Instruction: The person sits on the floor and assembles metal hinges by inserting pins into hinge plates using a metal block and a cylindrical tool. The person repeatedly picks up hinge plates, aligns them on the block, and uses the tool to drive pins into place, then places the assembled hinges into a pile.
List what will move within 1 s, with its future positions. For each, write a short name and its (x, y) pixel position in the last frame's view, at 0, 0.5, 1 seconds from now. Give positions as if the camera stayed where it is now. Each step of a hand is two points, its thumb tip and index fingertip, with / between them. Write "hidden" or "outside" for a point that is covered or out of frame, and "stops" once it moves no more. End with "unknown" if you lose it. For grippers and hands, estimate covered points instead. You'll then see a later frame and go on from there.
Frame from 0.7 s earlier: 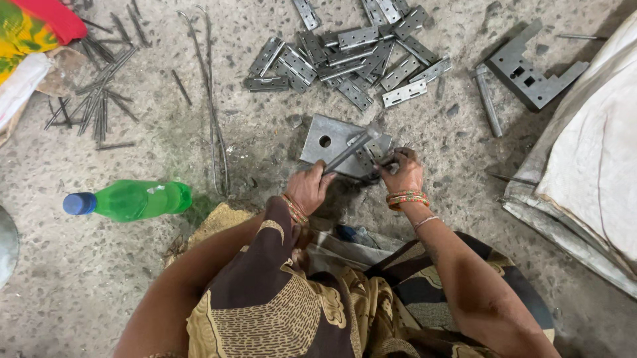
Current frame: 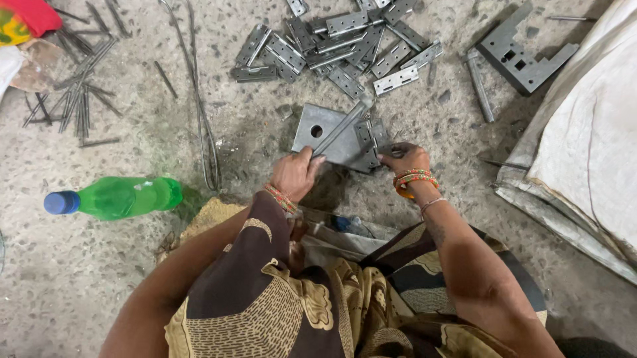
cylindrical metal rod tool: (337, 130) (348, 147) (318, 142)
metal hinge: (370, 144) (368, 145) (384, 151)
left hand: (321, 159)/(307, 161) (324, 167)/(313, 165) (303, 162)/(291, 158)

